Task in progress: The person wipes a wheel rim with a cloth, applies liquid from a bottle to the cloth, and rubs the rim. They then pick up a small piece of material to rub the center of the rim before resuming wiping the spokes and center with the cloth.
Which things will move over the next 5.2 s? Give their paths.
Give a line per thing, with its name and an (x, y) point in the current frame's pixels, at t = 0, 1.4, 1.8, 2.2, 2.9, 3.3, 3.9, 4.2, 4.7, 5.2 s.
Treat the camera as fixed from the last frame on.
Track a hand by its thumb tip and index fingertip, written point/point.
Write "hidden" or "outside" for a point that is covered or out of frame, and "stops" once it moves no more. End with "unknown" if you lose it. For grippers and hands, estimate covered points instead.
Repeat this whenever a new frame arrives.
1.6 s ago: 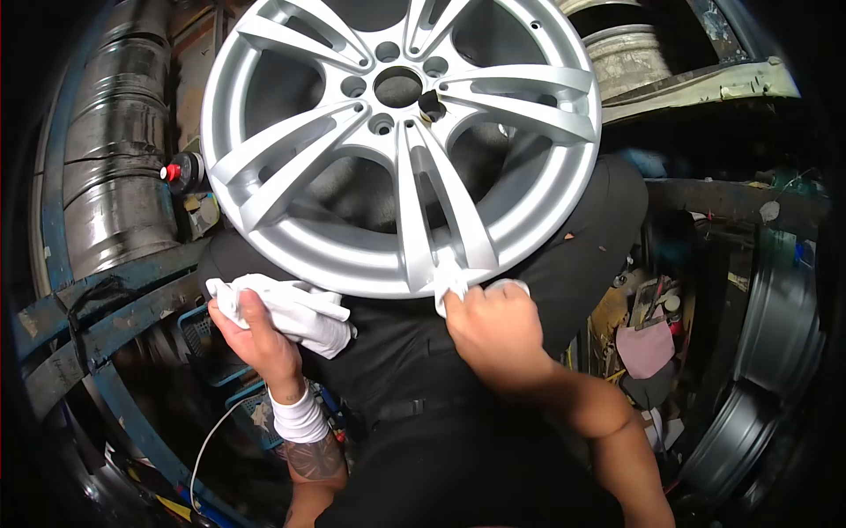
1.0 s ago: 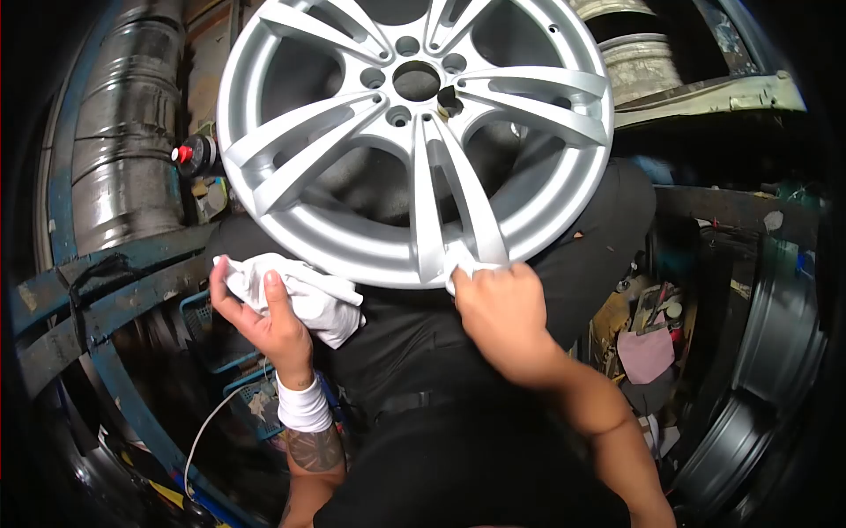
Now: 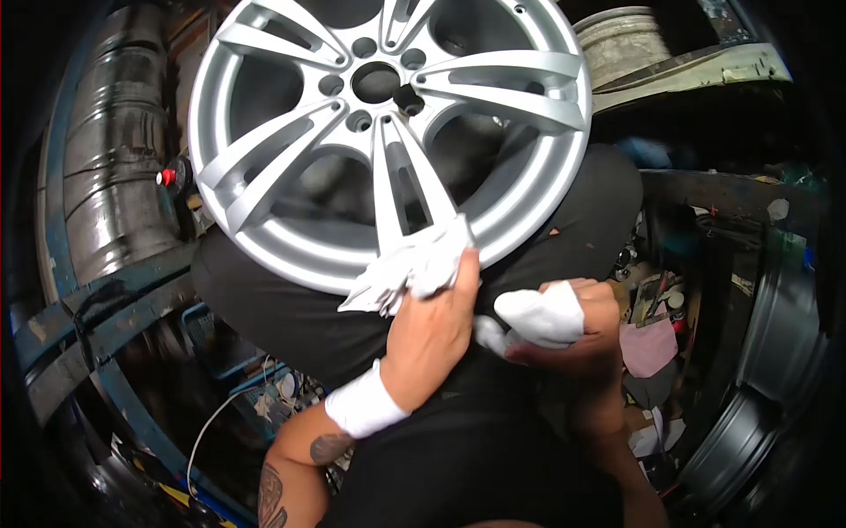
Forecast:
white polishing cloth: (539, 315) (454, 284) (423, 273) (424, 281) (426, 265) (426, 280) (432, 275) (426, 273) stops
crumpled white rag: (412, 268) (318, 305) (315, 300) (311, 303) (315, 300) (314, 303) (326, 309) (329, 303) (326, 302) (321, 304)
left hand: (463, 292)/(473, 241) (286, 285)/(291, 293) (287, 274)/(293, 284) (288, 275)/(293, 283) (292, 273)/(296, 282) (295, 270)/(297, 282) stops
right hand: (502, 354)/(509, 304) (455, 314)/(472, 301) (446, 291)/(449, 300) (431, 308)/(441, 298) (439, 311)/(451, 283) (443, 316)/(448, 301) (438, 297)/(444, 306) (440, 293)/(445, 296) (437, 301)/(443, 301) (440, 307)/(438, 296)

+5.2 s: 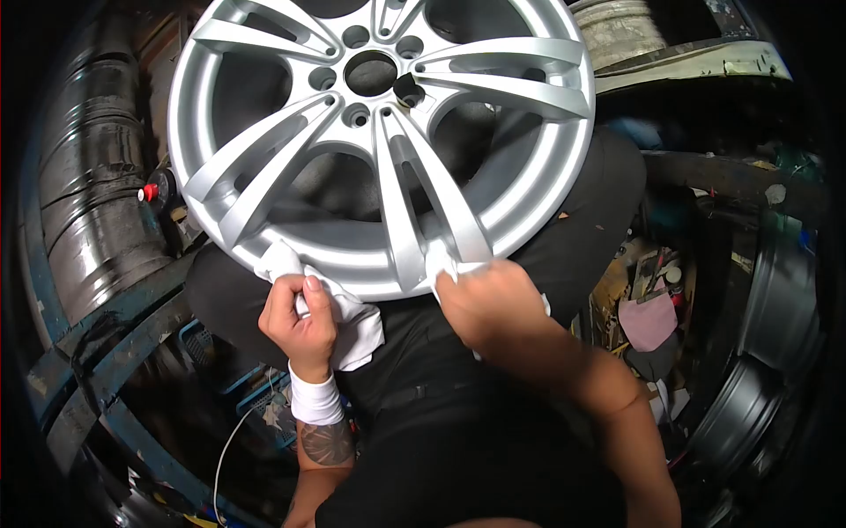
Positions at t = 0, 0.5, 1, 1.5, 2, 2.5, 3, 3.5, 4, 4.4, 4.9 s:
white polishing cloth: (444, 265) (445, 268) (539, 95) (520, 123) (475, 213) (562, 104) (538, 96) (523, 110) (394, 107) (335, 114) (337, 168)
crumpled white rag: (337, 314) (342, 321) (263, 316) (270, 294) (150, 150) (155, 169) (143, 145) (127, 105) outside (236, 4) (176, 13)
black polish bottle with red cap: (159, 189) (159, 189) (159, 189) (159, 189) (159, 189) (159, 189) (209, 231) (88, 163) (173, 52) (200, 64) (143, 76)
left hand: (308, 276)/(310, 289) (309, 272)/(308, 286) (218, 237)/(252, 236) (211, 199)/(235, 188) (120, 134)/(126, 128) (181, 181)/(152, 176) (209, 209)/(197, 209) (81, 207)/(99, 159) (112, 83)/(170, 23) (139, 63)/(193, 20) (81, 104)/(134, 44)
right hand: (461, 305)/(458, 294) (465, 299)/(463, 291) (479, 27)/(504, 30) (480, 54)/(508, 63) (464, 128)/(472, 131) (583, 26)/(571, 27) (532, 34)/(529, 42) (496, 36)/(470, 25) (329, 103)/(333, 103) (295, 132)/(328, 135) (343, 95)/(313, 136)

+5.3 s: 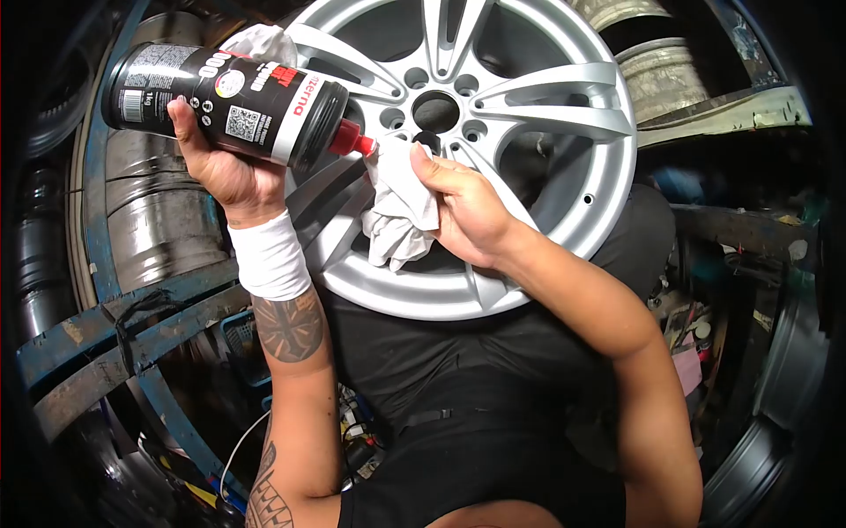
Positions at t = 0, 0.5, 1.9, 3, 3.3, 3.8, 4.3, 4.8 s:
white polishing cloth: (399, 205) (400, 225) (463, 178) (529, 280) (525, 298) (517, 303) (505, 301) (508, 298)
crumpled white rag: (262, 45) (189, 123) (358, 179) (351, 203) stops
black polish bottle with red cap: (231, 104) (145, 207) (238, 204) stops
left hand: (167, 112)/(219, 61) (126, 183)/(158, 136) (329, 194)/(322, 152) (543, 333)/(532, 258) (525, 344)/(519, 264) (505, 314)/(505, 257) (492, 301)/(480, 252) (497, 312)/(485, 263)
right hand: (419, 144)/(380, 171) (439, 151)/(378, 166) (505, 106)/(468, 126) (568, 252)/(509, 245) (566, 273)/(503, 257) (561, 279)/(500, 266) (549, 288)/(484, 268) (547, 286)/(485, 269)

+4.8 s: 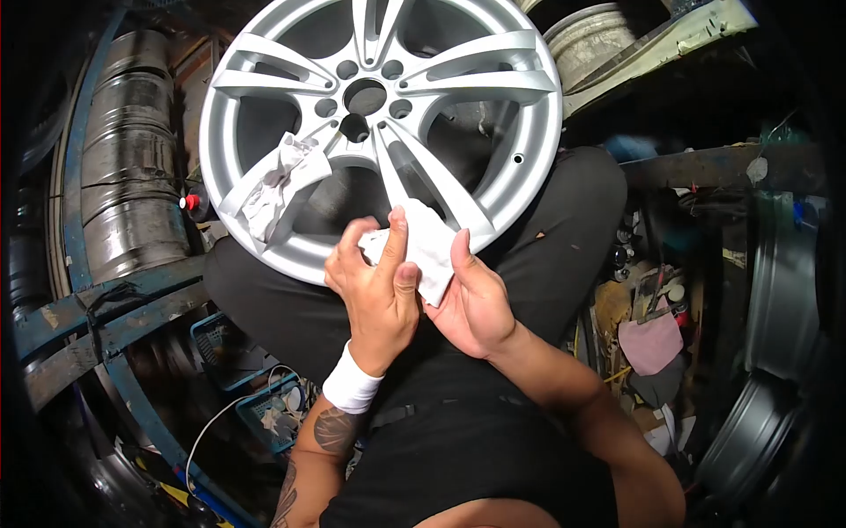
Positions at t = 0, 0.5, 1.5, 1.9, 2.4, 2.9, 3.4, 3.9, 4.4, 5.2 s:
white polishing cloth: (426, 247) (545, 237) (444, 236) (445, 238) (453, 249) (446, 240) (427, 222) (446, 239) (444, 246) (434, 306)
crumpled white rag: (283, 183) (283, 183) (283, 183) (283, 183) (283, 183) (283, 183) (283, 183) (283, 183) (274, 177) (197, 166)
left hand: (416, 261)/(404, 217) (508, 394)/(488, 382) (298, 89)/(284, 110) (345, 114)/(329, 132) (369, 136)/(371, 132) (358, 128)/(363, 125) (381, 124)/(388, 107) (361, 121)/(364, 102) (277, 165)/(257, 165) (181, 132)/(177, 129)
right hand: (464, 229)/(401, 221) (538, 256)/(523, 257) (465, 264)/(472, 258) (460, 269)/(466, 269) (435, 290)/(456, 269) (424, 280)/(446, 262) (402, 272)/(429, 240) (469, 255)/(471, 248) (454, 294)/(465, 261) (401, 275)/(419, 253)

